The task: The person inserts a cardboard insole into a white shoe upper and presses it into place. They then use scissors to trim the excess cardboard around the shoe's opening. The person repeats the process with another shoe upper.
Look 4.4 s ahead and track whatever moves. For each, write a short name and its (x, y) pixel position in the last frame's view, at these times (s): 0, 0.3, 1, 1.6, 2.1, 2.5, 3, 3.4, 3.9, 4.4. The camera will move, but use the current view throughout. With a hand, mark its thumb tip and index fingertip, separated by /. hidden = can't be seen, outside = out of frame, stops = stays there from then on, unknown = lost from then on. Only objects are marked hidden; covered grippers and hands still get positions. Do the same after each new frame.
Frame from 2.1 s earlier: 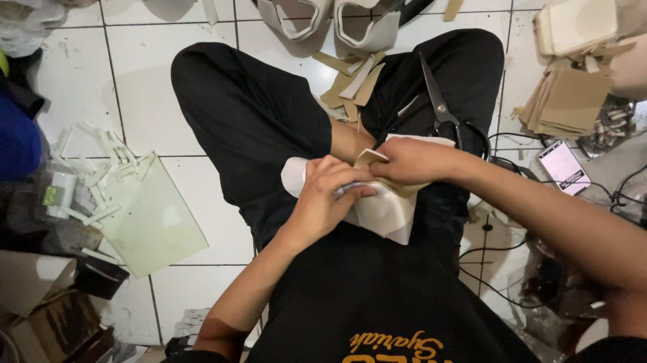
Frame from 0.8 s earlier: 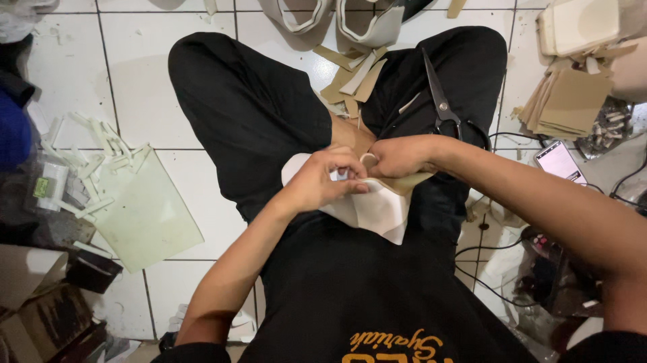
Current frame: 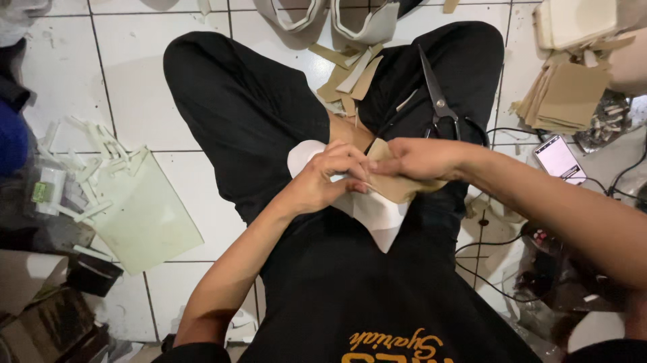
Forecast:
white shoe upper with tan lining: (368, 196) (369, 195) (353, 180) (356, 187) (363, 189) (363, 189) (360, 189) (360, 191) (362, 191) (363, 200)
left hand: (373, 193)/(374, 190) (379, 201)/(380, 192) (356, 188)/(349, 184) (370, 202)/(361, 191) (363, 192)/(356, 194) (366, 194)/(364, 196) (366, 201)/(353, 203) (370, 206)/(357, 202) (361, 209)/(353, 206) (373, 229)/(369, 209)
right hand: (378, 176)/(392, 187) (380, 173)/(395, 182) (373, 175)/(379, 168) (373, 177)/(384, 184) (374, 189)/(382, 191) (373, 191)/(385, 194) (376, 196)/(381, 197) (376, 196)/(385, 202) (364, 199)/(373, 203) (371, 203)/(376, 211)

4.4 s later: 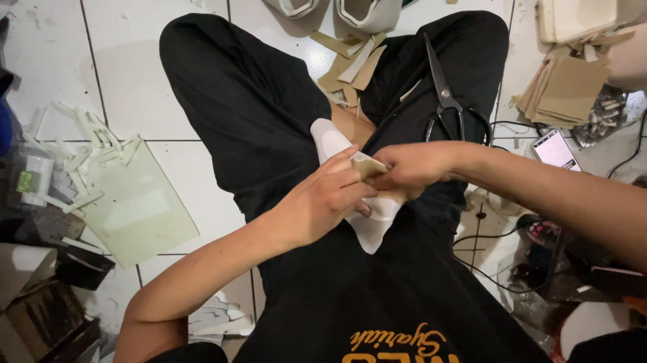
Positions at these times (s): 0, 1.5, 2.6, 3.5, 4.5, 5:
white shoe upper with tan lining: (368, 190) (371, 189) (366, 195) (371, 192) (363, 196) (353, 192)
left hand: (381, 218)/(376, 198) (369, 201)/(368, 190) (345, 205)/(341, 215) (358, 208)/(363, 204) (338, 209)/(341, 197) (326, 214)/(322, 204)
right hand: (374, 193)/(379, 202) (370, 186)/(377, 195) (371, 197)/(367, 203) (364, 188)/(379, 193) (397, 217)/(368, 196) (380, 194)/(381, 188)

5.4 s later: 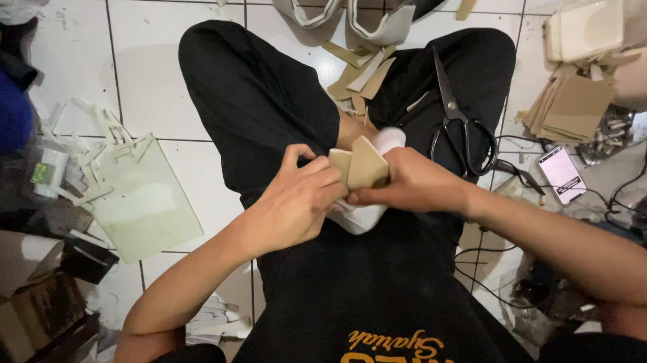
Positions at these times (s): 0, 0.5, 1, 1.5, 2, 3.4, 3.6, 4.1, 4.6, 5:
white shoe upper with tan lining: (364, 190) (362, 188) (360, 186) (360, 179) (362, 158) (449, 100) (437, 113) (482, 138) (488, 142) (507, 152)
left hand: (335, 203)/(334, 207) (337, 203)/(340, 200) (342, 207)/(340, 205) (349, 198)/(344, 189) (330, 152)/(335, 156) (394, 151)/(383, 143) (405, 180)/(384, 165) (417, 189)/(386, 196) (426, 199)/(423, 166) (426, 203)/(418, 151)
right hand: (354, 206)/(372, 200) (348, 192)/(367, 190) (359, 195)/(358, 190) (348, 175)/(354, 155) (371, 145)/(371, 105) (434, 119)/(411, 103) (441, 113)/(408, 108) (429, 149)/(416, 130) (433, 138)/(419, 150) (434, 179)/(415, 146)

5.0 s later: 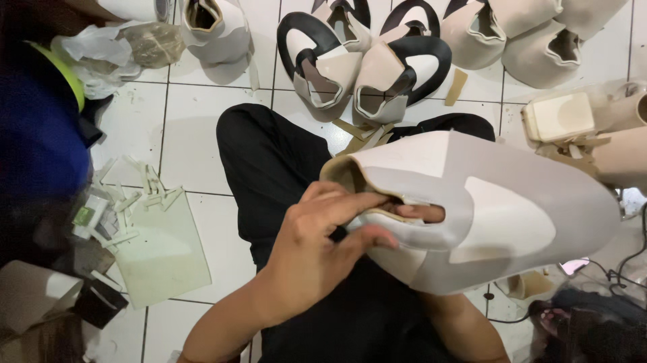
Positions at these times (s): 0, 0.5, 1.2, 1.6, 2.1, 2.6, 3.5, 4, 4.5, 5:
white shoe upper with tan lining: (465, 212) (464, 233) (375, 242) (374, 254) (366, 264) (370, 254) (378, 244) (381, 243) (384, 243) (372, 257)
left hand: (398, 248)/(390, 206) (381, 241)/(380, 228) (366, 224)/(365, 216) (359, 242)/(357, 231) (361, 255)/(355, 250) (358, 254)/(344, 244) (359, 232)/(360, 221) (370, 226)/(367, 223) (376, 225)/(373, 221) (359, 253)/(347, 242)
right hand: (415, 233)/(399, 204) (430, 243)/(402, 226) (353, 240)/(359, 205) (368, 237)/(365, 229) (365, 251)/(369, 248) (367, 241)/(373, 241) (376, 244)/(379, 218) (375, 237)/(375, 215) (371, 248)/(378, 198) (367, 243)/(371, 238)

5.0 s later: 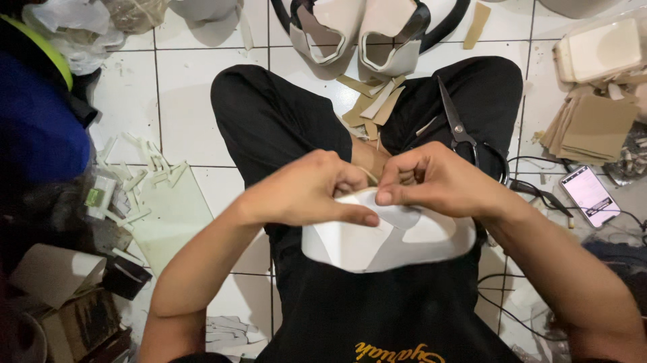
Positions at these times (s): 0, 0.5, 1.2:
white shoe upper with tan lining: (386, 227) (384, 211) (380, 201)
left hand: (372, 223)/(358, 212) (361, 208)/(352, 202) (361, 202)/(362, 192)
right hand: (380, 212)/(385, 206) (376, 206)/(384, 200) (392, 181)/(382, 171)

